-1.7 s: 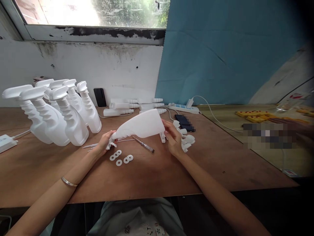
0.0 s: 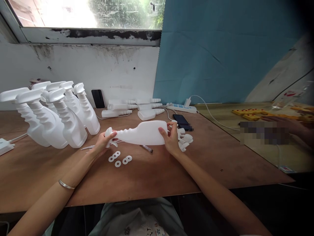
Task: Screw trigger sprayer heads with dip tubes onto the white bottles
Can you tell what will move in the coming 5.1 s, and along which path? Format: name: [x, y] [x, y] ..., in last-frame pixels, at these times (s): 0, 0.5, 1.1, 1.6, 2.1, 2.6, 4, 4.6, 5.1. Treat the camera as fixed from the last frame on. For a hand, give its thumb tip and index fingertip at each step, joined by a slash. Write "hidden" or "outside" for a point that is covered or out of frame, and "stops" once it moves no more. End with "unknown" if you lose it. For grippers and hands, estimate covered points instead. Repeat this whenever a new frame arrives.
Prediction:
white plastic bottle: [146, 133] [147, 132] [129, 157] [125, 161] [125, 160] [129, 144] [102, 113] [97, 115] [99, 115]
white trigger sprayer head: [109, 136] [111, 131] [108, 128] [103, 127] [101, 127] [112, 112] [101, 90] [90, 88] [91, 88]
left hand: [118, 133]/[118, 132] [114, 129]/[116, 130] [114, 129]/[118, 130] [106, 127]/[115, 133] [100, 127]/[114, 133] [129, 152]/[131, 142] [106, 126]/[97, 115] [103, 125]/[92, 115] [103, 124]/[92, 114]
right hand: [159, 128]/[166, 126] [162, 128]/[169, 124] [142, 180]/[138, 172] [134, 184]/[133, 184] [134, 184]/[132, 184] [132, 171]/[130, 171] [138, 157]/[133, 156] stops

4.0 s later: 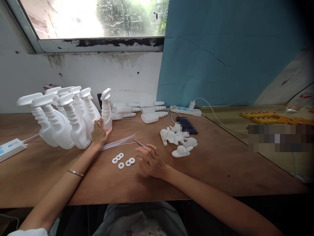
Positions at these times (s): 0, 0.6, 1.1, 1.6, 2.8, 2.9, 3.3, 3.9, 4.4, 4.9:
white plastic bottle: [106, 116] [102, 118] [104, 118] [103, 117] [97, 117] [97, 116] [99, 119] stops
white trigger sprayer head: [106, 94] [96, 92] [97, 93] [96, 92] [90, 91] [89, 91] [91, 92] stops
white trigger sprayer head: [164, 136] [164, 136] [164, 136] [164, 136] [164, 136] [164, 136] [157, 141] [148, 148] [139, 153] [140, 154]
white ring washer: [132, 161] [132, 161] [132, 161] [132, 161] [132, 161] [132, 161] [132, 161] [133, 151] [136, 151] [139, 153]
left hand: [110, 128]/[102, 117] [107, 127]/[97, 117] [107, 126]/[98, 117] [109, 126]/[101, 115] [110, 129]/[112, 128] [111, 130]/[113, 127] [132, 151]/[133, 148] [134, 154]/[135, 150] [136, 152]/[138, 147] [136, 157]/[141, 149]
right hand: [140, 159]/[136, 158] [141, 159]/[136, 157] [141, 159]/[135, 157] [141, 158]/[135, 156] [149, 145]/[146, 141] [153, 142]/[152, 136] [158, 141]/[156, 133] [156, 140]/[153, 135] [138, 158]/[138, 146] [137, 159]/[139, 147]

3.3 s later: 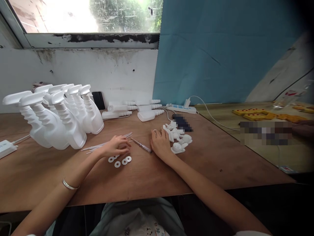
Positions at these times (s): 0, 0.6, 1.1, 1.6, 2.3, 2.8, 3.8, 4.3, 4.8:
white trigger sprayer head: [153, 138] [143, 145] [135, 151] stops
white ring washer: [128, 159] [129, 150] [132, 149] [135, 151] hidden hidden hidden hidden hidden
left hand: [128, 149]/[130, 146] [130, 153]/[131, 149] [132, 151]/[135, 146] [133, 155]/[137, 147] [133, 156]/[135, 154] [133, 156]/[135, 155] [133, 156]/[135, 154] [133, 156]/[135, 155] [133, 158]/[137, 152]
right hand: [154, 139]/[152, 131] [153, 138]/[149, 133] [134, 156]/[134, 145] [134, 157]/[136, 145] [134, 160]/[136, 157] [134, 159]/[136, 157] [134, 160]/[136, 152] [134, 158]/[136, 156] [134, 161]/[136, 149]

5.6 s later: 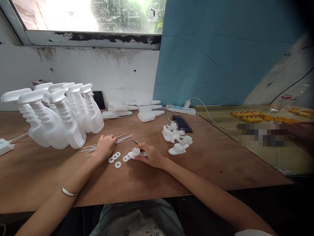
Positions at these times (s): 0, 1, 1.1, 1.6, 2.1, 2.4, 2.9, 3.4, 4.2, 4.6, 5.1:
thin white dip tube: [117, 139] [115, 130] [117, 132] [116, 131] [122, 135] [115, 131] [123, 131] [107, 131] [106, 134] [107, 138] [120, 127]
left hand: [115, 142]/[116, 143] [120, 134]/[118, 132] [122, 135]/[122, 134] [118, 131]/[117, 131] [125, 138]/[122, 138] [118, 133]/[116, 133] [128, 145]/[126, 145] [130, 144]/[130, 144] [133, 148]/[134, 149] [134, 148]/[135, 149] [136, 148]/[135, 149]

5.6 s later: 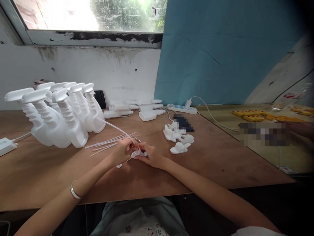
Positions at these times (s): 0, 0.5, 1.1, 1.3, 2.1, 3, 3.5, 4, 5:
white trigger sprayer head: [138, 153] [140, 152] [138, 150] [139, 150] [118, 136] hidden hidden [117, 137] [116, 140]
thin white dip tube: [119, 130] [128, 120] [134, 119] [136, 119] [149, 125] hidden hidden [141, 125] hidden
white plastic bottle: [149, 115] [149, 115] [149, 115] [149, 115] [149, 115] [147, 116] [186, 79] [203, 76] [148, 122]
left hand: [137, 147]/[138, 149] [139, 148]/[139, 147] [138, 148]/[133, 154] [138, 148]/[134, 152] [116, 129]/[121, 131] unknown
right hand: [136, 158]/[137, 149] [136, 159]/[138, 147] [138, 151]/[140, 145] [138, 151]/[140, 146] [140, 119]/[140, 113] [139, 124]/[139, 119] [200, 70]/[201, 62] [234, 62]/[228, 58] unknown

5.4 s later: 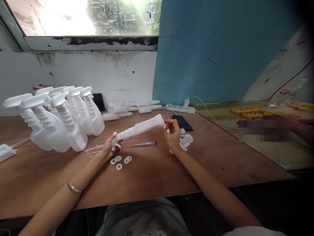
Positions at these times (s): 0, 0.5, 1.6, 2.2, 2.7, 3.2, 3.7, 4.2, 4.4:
white trigger sprayer head: [115, 143] [115, 143] [108, 135] [109, 134] [108, 133] [109, 138] [102, 128] [101, 102] [119, 102]
white plastic bottle: [144, 127] [144, 128] [141, 125] [143, 131] [142, 130] [141, 132] [139, 128] [130, 136] [132, 138]
left hand: [117, 134]/[119, 135] [118, 135]/[119, 136] [112, 130]/[114, 129] [114, 131]/[115, 129] [114, 130]/[114, 128] [113, 130]/[115, 132] [100, 122]/[109, 125] [118, 111]/[121, 106] [133, 111]/[132, 110]
right hand: [160, 126]/[164, 122] [157, 134]/[163, 125] [161, 134]/[161, 120] [157, 138]/[163, 130] [154, 131]/[160, 124] [158, 132]/[154, 127] [156, 131]/[156, 123] [137, 151]/[139, 140] [136, 156]/[136, 141]

